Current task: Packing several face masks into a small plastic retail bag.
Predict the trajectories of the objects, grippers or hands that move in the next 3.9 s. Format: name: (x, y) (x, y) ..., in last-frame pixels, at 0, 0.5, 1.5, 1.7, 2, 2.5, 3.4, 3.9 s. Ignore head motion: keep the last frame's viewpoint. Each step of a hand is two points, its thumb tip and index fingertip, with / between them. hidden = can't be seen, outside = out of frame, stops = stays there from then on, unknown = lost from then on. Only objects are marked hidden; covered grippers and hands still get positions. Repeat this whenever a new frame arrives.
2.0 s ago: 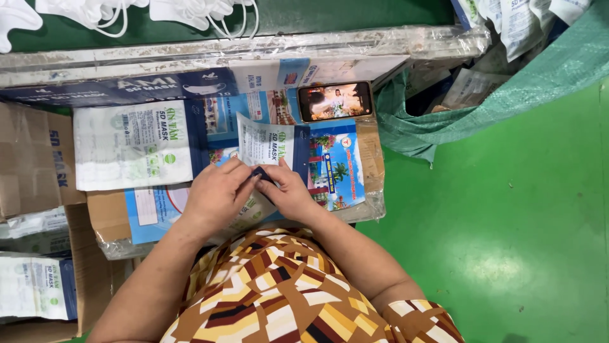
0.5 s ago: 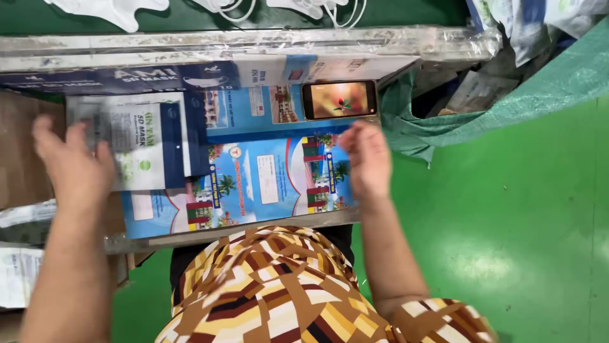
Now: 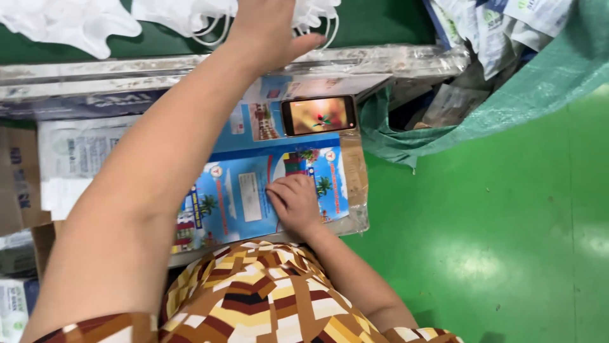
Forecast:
white and navy mask bag: (95, 171) (95, 171) (95, 171) (95, 171) (95, 171) (90, 171) (156, 166) (197, 201)
bunch of white face masks: hidden hidden (243, 178) (239, 176) (242, 183) (319, 193) (216, 203) (231, 188)
right hand: (269, 194)/(269, 188) (271, 193)/(272, 183) (246, 190)/(252, 154) (249, 188)/(248, 156) (248, 191)/(245, 175) (287, 177)/(284, 169) (224, 203)/(226, 180) (228, 208)/(222, 194)

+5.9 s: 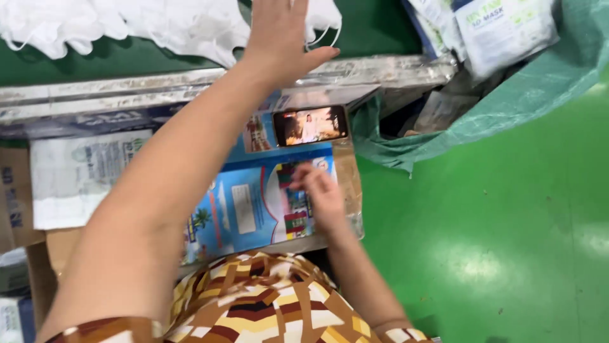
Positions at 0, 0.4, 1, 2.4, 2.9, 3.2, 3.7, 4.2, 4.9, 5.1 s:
white and navy mask bag: (88, 176) (88, 176) (88, 176) (92, 180) (148, 186) (201, 223) (210, 217) (234, 212) (486, 36) (486, 36)
bunch of white face masks: (314, 14) (274, 93) (227, 185) (237, 182) (247, 181) (233, 186) hidden hidden hidden hidden
bunch of white face masks: hidden hidden hidden hidden hidden hidden hidden (198, 41) (269, 33) (252, 120)
right hand: (313, 175)/(304, 168) (305, 183)/(299, 170) (236, 207)/(243, 161) (260, 190)/(245, 173) (238, 183)/(242, 172) (237, 212)/(230, 196) (234, 218)/(227, 195) (277, 186)/(270, 180) (322, 161)/(317, 147) (306, 157)/(295, 118)

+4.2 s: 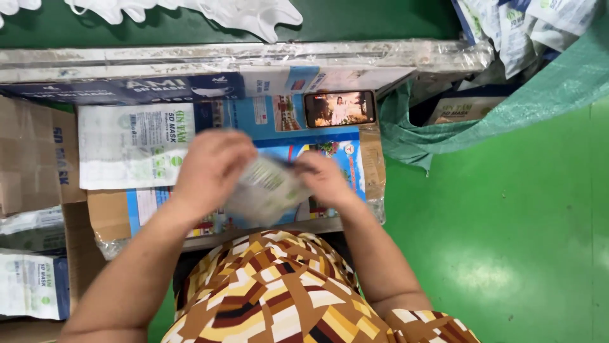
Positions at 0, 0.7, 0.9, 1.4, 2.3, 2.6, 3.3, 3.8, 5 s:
white and navy mask bag: (266, 189) (544, 29) stops
white and navy mask bag: (143, 145) (143, 145) (143, 145) (143, 145) (140, 142) (144, 142) (144, 142) (217, 141) (238, 193)
bunch of white face masks: (249, 13) (315, 11) (291, 99) (260, 167) (309, 174) (279, 159) (266, 170) (274, 158) hidden
left hand: (248, 156)/(249, 142) (294, 0)/outside (259, 109)/(269, 92) (243, 184)/(256, 130) (211, 155)/(203, 143) (208, 151)/(203, 145) (198, 135)/(190, 139) (240, 177)/(226, 174) (227, 154)/(219, 155)
right hand: (306, 169)/(299, 162) (354, 147)/(350, 133) (344, 138)/(335, 100) (268, 177)/(270, 149) (303, 184)/(296, 156) (291, 172)/(287, 148) (284, 183)/(270, 166) (260, 172)/(266, 156) (255, 203)/(250, 180)

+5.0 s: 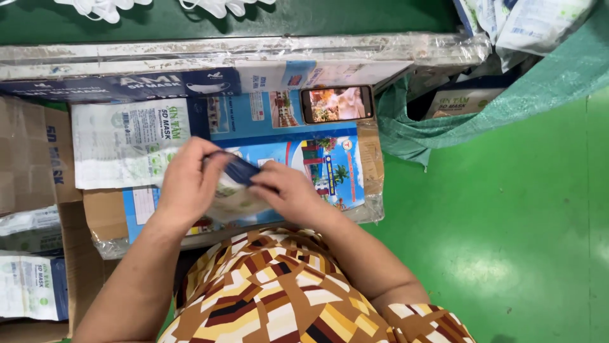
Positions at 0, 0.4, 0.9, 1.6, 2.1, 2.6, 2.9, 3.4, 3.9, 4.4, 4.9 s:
white and navy mask bag: (233, 189) (248, 203) (335, 113) (539, 22) stops
white and navy mask bag: (136, 143) (136, 143) (136, 143) (136, 143) (136, 143) (136, 143) (130, 143) (135, 136) (196, 154) (238, 190) (245, 190)
bunch of white face masks: (226, 6) (226, 6) (226, 6) (260, 120) (257, 173) (262, 168) (403, 244) (264, 175) (264, 163) (252, 167) hidden
left hand: (222, 151)/(214, 153) (246, 183)/(246, 176) (242, 92)/(232, 65) (234, 138)/(238, 120) (241, 191)/(251, 141) (250, 175)/(258, 141) (205, 147)/(194, 123) (192, 133)/(183, 136) (245, 173)/(236, 175) (226, 157)/(222, 159) (241, 169)/(238, 163)
right hand: (253, 200)/(247, 177) (263, 183)/(258, 177) (378, 138)/(371, 130) (305, 158)/(299, 130) (269, 189)/(267, 149) (261, 181)/(254, 161) (302, 177)/(291, 162) (278, 189)/(269, 171) (255, 171)/(256, 159) (260, 191)/(250, 178) (259, 185)/(259, 164)

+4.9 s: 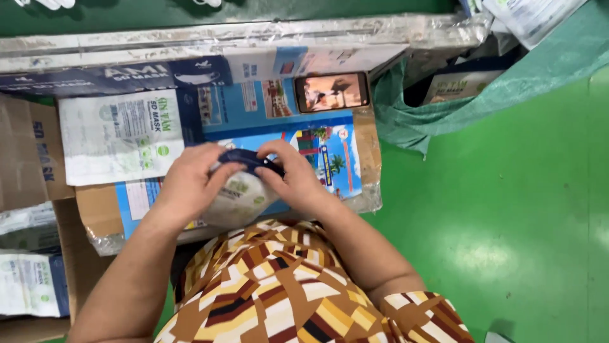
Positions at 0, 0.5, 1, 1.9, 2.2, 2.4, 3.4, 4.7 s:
white and navy mask bag: (238, 191) (308, 114) (526, 17) stops
white and navy mask bag: (128, 136) (128, 136) (128, 136) (128, 136) (128, 136) (128, 136) (129, 142) (229, 180)
bunch of white face masks: hidden outside (227, 76) (253, 164) (261, 167) (260, 176) (262, 166) hidden
left hand: (237, 167)/(234, 162) (222, 105)/(214, 84) unknown
right hand: (256, 183)/(255, 162) (339, 144)/(333, 134) (304, 171)/(296, 161) (255, 180)/(251, 150) (257, 174)/(250, 157) (264, 177)/(251, 165) (279, 177)/(264, 161) (254, 199)/(247, 188)

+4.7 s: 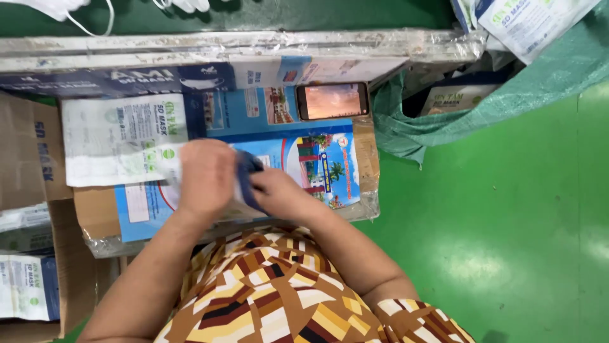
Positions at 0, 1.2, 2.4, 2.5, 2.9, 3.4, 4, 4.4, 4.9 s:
white and navy mask bag: (228, 181) (525, 3) stops
white and navy mask bag: (130, 138) (130, 138) (130, 138) (130, 138) (130, 138) (117, 141) (122, 144) (175, 145) (207, 189)
bunch of white face masks: hidden outside (247, 156) (243, 170) (240, 167) (376, 223) (253, 167) (230, 177) (241, 165)
left hand: (233, 162)/(233, 160) outside (236, 185)/(236, 149) (235, 182)/(231, 142) (230, 175)/(235, 128) (195, 142)/(189, 125) (191, 131)/(180, 130) (224, 176)/(213, 170) (213, 151)/(205, 135)
right hand: (252, 201)/(245, 190) (317, 145)/(309, 140) (255, 178)/(265, 138) (253, 181)/(262, 141) (238, 184)/(243, 150) (304, 177)/(290, 168) (271, 179)/(257, 156) (239, 174)/(240, 161) (239, 191)/(234, 176)

